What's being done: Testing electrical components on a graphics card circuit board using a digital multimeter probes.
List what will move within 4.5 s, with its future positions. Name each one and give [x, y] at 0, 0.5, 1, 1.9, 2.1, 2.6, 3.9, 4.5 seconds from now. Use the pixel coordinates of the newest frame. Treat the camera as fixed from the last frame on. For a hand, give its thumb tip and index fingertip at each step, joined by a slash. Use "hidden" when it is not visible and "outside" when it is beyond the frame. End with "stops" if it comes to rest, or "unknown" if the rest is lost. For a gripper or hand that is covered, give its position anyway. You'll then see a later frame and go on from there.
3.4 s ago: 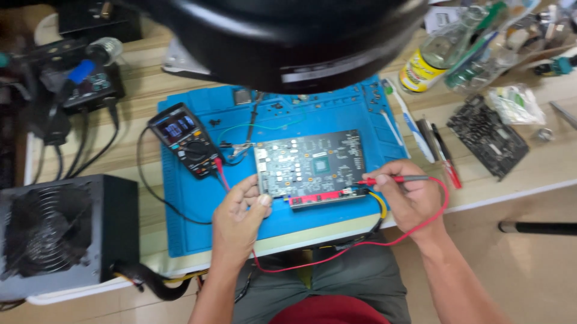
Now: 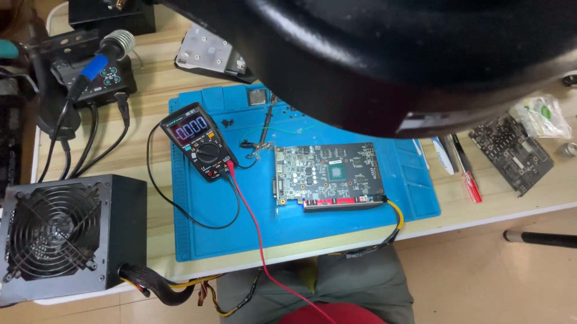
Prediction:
graphics card with red riser board: [328, 176] [328, 176] [329, 171] [328, 210] [315, 213] [328, 205] [321, 184] [322, 182]
red multimeter probe: hidden hidden hidden [406, 219] [408, 224] [407, 220] [403, 201] [403, 202]

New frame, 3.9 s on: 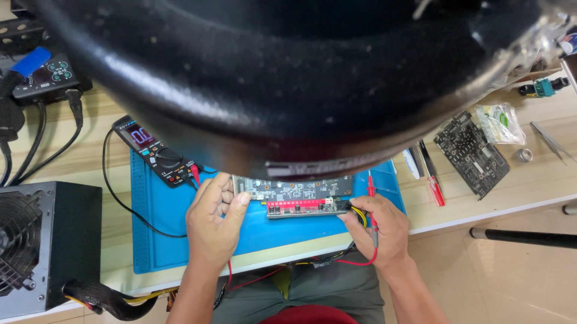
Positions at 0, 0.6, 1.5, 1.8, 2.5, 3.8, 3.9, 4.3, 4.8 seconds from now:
left hand: [244, 196]/[237, 178] [245, 196]/[229, 168] [246, 198]/[234, 172] stops

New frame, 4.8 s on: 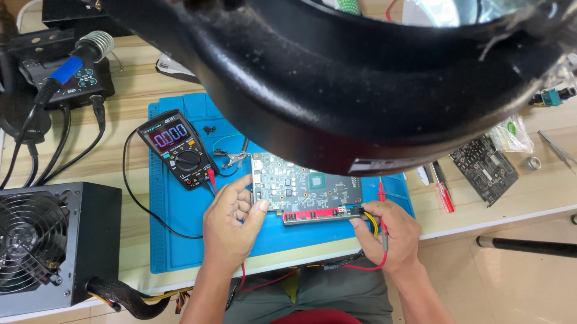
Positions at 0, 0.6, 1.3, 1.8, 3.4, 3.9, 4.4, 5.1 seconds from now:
red multimeter probe: [382, 213] [383, 214] [382, 214] [382, 214] hidden hidden hidden [396, 198]

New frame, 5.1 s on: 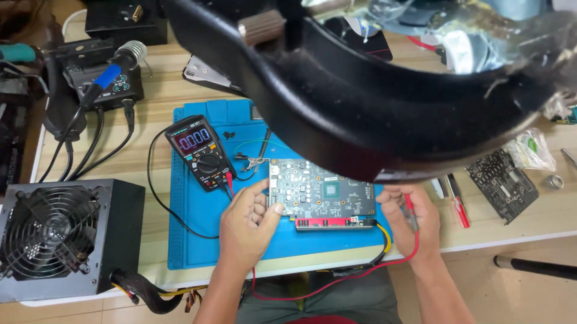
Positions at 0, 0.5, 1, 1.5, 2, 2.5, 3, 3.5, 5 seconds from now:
graphics card with red riser board: [322, 192] [321, 196] [322, 194] [322, 193] [326, 195] [313, 191] [306, 189] [307, 187] [307, 193]
red multimeter probe: [410, 209] [402, 215] [399, 203] [400, 199] [408, 204] [394, 207] [377, 221] [385, 214] [384, 212]
left hand: [277, 207]/[268, 181] [276, 206]/[267, 180] [277, 207]/[267, 181] [276, 206]/[267, 181] [274, 206]/[265, 181] [257, 198]/[244, 183] [247, 196]/[240, 204] [262, 201]/[246, 174] [261, 202]/[248, 175]
right hand: [384, 201]/[384, 194] [375, 206]/[380, 209] [375, 205]/[376, 192] [381, 202]/[378, 190] [382, 204]/[386, 192] [366, 224]/[373, 199] [344, 252]/[360, 225] [365, 215]/[364, 215] [363, 215]/[364, 209]

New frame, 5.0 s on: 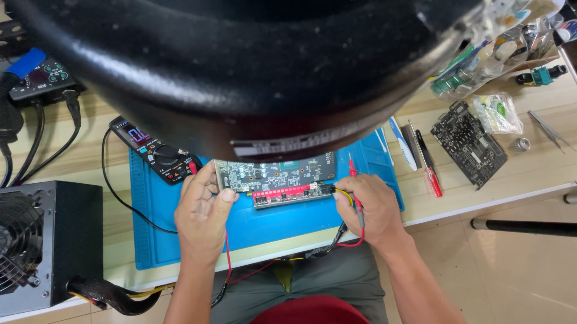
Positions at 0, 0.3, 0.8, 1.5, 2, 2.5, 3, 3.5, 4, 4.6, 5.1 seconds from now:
graphics card with red riser board: [277, 177] [277, 179] [278, 178] [278, 174] [279, 175] [278, 173] [278, 174] [278, 172] [277, 167] stops
right hand: [336, 195]/[336, 189] [336, 195]/[337, 189] [336, 195]/[336, 188] [335, 197]/[335, 188] [336, 195]/[336, 186] [338, 195]/[336, 186] [338, 194]/[336, 186] [336, 196]/[333, 179] [334, 196]/[335, 166] [335, 196]/[334, 170] [335, 196]/[333, 172]

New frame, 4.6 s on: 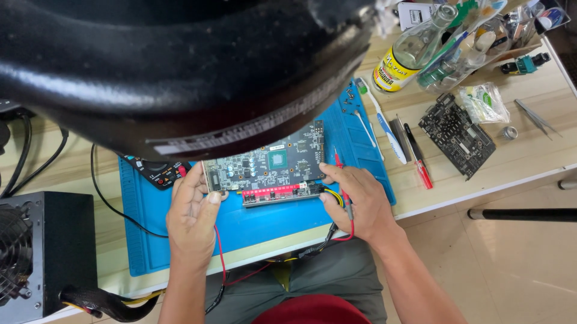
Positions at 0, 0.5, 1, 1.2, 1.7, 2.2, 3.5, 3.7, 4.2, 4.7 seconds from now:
graphics card with red riser board: [266, 167] [266, 166] [266, 165] [266, 164] [269, 165] [271, 167] [271, 168] [271, 168] [274, 170] [278, 170]
red multimeter probe: [344, 184] [344, 185] [344, 185] [344, 187] [346, 190] [346, 192] [358, 182] [359, 182] [357, 177] [354, 177]
left hand: [215, 195]/[201, 164] [215, 195]/[201, 163] [216, 194]/[202, 163] [216, 194]/[202, 164] [220, 194]/[206, 164] [221, 194]/[207, 165] [221, 194]/[208, 166] [221, 195]/[209, 166] [225, 199]/[211, 168] [229, 208]/[211, 176]
right hand: [324, 194]/[322, 168] [324, 194]/[321, 170] [324, 193]/[322, 171] [325, 193]/[322, 178] [328, 192]/[325, 180] [330, 195]/[326, 184] [346, 180]/[343, 163] [348, 181]/[344, 164] [337, 180]/[334, 165] [332, 183]/[331, 168]

